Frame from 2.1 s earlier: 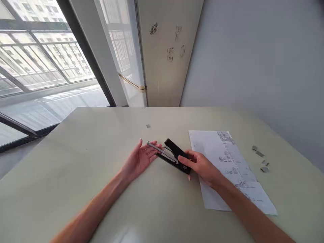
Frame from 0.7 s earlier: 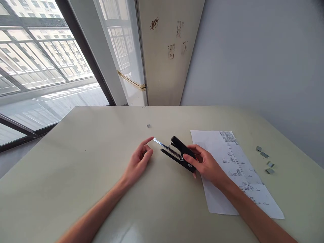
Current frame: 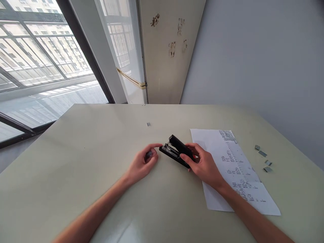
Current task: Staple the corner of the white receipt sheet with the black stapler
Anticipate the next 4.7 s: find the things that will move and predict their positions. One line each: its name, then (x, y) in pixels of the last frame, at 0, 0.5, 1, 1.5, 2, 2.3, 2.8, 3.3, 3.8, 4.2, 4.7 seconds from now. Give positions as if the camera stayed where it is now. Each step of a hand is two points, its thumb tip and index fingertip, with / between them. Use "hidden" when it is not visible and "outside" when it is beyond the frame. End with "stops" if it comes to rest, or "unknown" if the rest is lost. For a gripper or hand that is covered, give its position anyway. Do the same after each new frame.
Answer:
black stapler: (178, 151) (181, 151) (180, 152) (180, 149) (180, 149) (180, 149) (180, 149) (180, 149) (181, 150) (176, 149) (151, 139)
white receipt sheet: (229, 168) (229, 168) (229, 168) (229, 168) (229, 168) (229, 168) (229, 168) (229, 168) (229, 168) (226, 167) (207, 167)
strip of staples: (149, 155) (154, 157) (160, 162) (167, 172) (175, 162) (245, 133) (255, 152) (255, 155) stops
left hand: (159, 157)/(163, 146) (155, 162)/(161, 148) (160, 170)/(171, 155) (164, 179)/(179, 160) (167, 177)/(182, 163) (169, 174)/(181, 168) (172, 172)/(182, 170) (175, 172)/(178, 177) (188, 155)/(189, 146) (180, 154)/(179, 150) (151, 144)/(149, 140)
right hand: (181, 154)/(182, 148) (183, 154)/(183, 148) (183, 157)/(183, 149) (174, 173)/(171, 168) (181, 162)/(178, 161) (249, 135)/(248, 134) (255, 152)/(258, 148) (236, 172)/(230, 161) (237, 171)/(230, 162) (236, 172)/(228, 162) (219, 172)/(212, 162)

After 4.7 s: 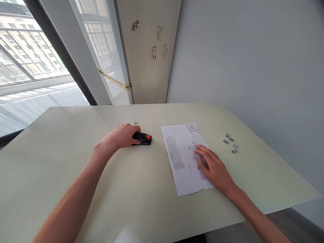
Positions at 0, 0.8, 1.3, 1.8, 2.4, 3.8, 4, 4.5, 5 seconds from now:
black stapler: (139, 138) (128, 141) (128, 141) (129, 141) (166, 149) (174, 147) (176, 142) (175, 142) (169, 143)
white receipt sheet: (189, 157) (174, 163) (175, 165) (175, 165) (175, 165) (175, 165) (175, 165) (175, 165) (158, 175)
strip of staples: (136, 124) (136, 124) (124, 134) (109, 147) (136, 167) hidden (140, 163) (140, 161) (144, 163)
left hand: (139, 142)/(136, 139) (131, 123)/(133, 123) (129, 127)/(128, 127) (108, 146)/(109, 146) (139, 168)/(139, 166) (149, 156)/(147, 149) (145, 165)/(141, 157) (140, 161)/(140, 162) (145, 164)/(144, 165)
right hand: (199, 159)/(194, 152) (174, 158)/(166, 155) (151, 154)/(141, 151) (130, 145)/(130, 141) (172, 154)/(170, 146) (180, 150)/(178, 144) (182, 145)/(180, 140) (179, 146)/(178, 141) (175, 147)/(174, 143)

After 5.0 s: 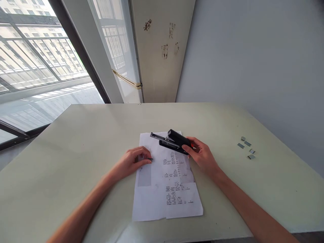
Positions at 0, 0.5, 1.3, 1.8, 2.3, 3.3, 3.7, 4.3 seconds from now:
black stapler: (177, 142) (195, 141) (198, 155) (198, 155) (198, 155) (196, 155) (196, 155) (195, 165)
white receipt sheet: (165, 173) (158, 171) (153, 171) stops
strip of staples: (151, 159) (143, 146) (141, 145) (158, 148) (175, 153) (175, 152) (175, 153) (175, 170)
left hand: (152, 160)/(150, 161) (142, 148)/(143, 146) (141, 147)/(142, 145) (155, 148)/(158, 147) (174, 152)/(176, 152) (174, 151)/(176, 152) (175, 153)/(176, 152) (174, 178)/(177, 171)
right hand: (183, 145)/(182, 142) (200, 145)/(200, 141) (205, 159)/(202, 153) (205, 159)/(202, 153) (205, 157)/(202, 153) (205, 158)/(202, 152) (205, 158)/(202, 153) (205, 165)/(200, 160)

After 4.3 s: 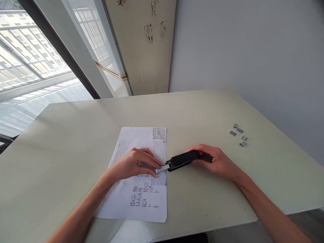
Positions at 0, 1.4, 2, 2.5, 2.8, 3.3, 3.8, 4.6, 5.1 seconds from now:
black stapler: (185, 159) (185, 160) (186, 155) (183, 149) (178, 144) (175, 144) (172, 144) stops
white receipt sheet: (138, 172) (138, 172) (136, 172) (135, 174) (136, 176) (139, 181) (135, 182) stops
left hand: (159, 178)/(163, 170) (174, 171)/(167, 160) (140, 134)/(135, 130) (136, 134)/(132, 139) (137, 135)/(133, 139) (137, 138)/(136, 129) (157, 173)/(162, 155) stops
right hand: (193, 160)/(188, 155) (192, 162)/(187, 157) (192, 157)/(189, 151) (188, 151)/(186, 145) (181, 148)/(180, 141) (177, 145)/(175, 138) (162, 123)/(161, 128) (160, 124)/(161, 134) (159, 126)/(159, 133)

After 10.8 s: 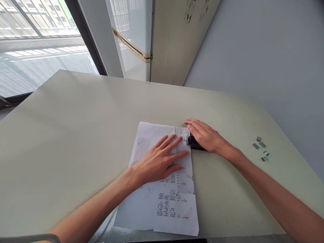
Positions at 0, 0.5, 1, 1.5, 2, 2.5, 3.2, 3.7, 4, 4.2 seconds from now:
black stapler: (197, 144) (196, 143) (193, 141) (195, 142) (214, 149) (233, 140) (233, 140) (207, 135) (188, 135) (186, 134)
white receipt sheet: (160, 174) (160, 174) (160, 174) (160, 174) (140, 186) (135, 181) (215, 200) (233, 177) (223, 155) (221, 145)
right hand: (190, 126)/(184, 125) (189, 125)/(183, 126) (188, 126)/(183, 124) (188, 123)/(183, 119) (208, 149)/(204, 138) (218, 153)/(221, 141) (259, 174)/(237, 171) (242, 183)/(245, 162) (227, 161)/(226, 143) (226, 152)/(222, 136)

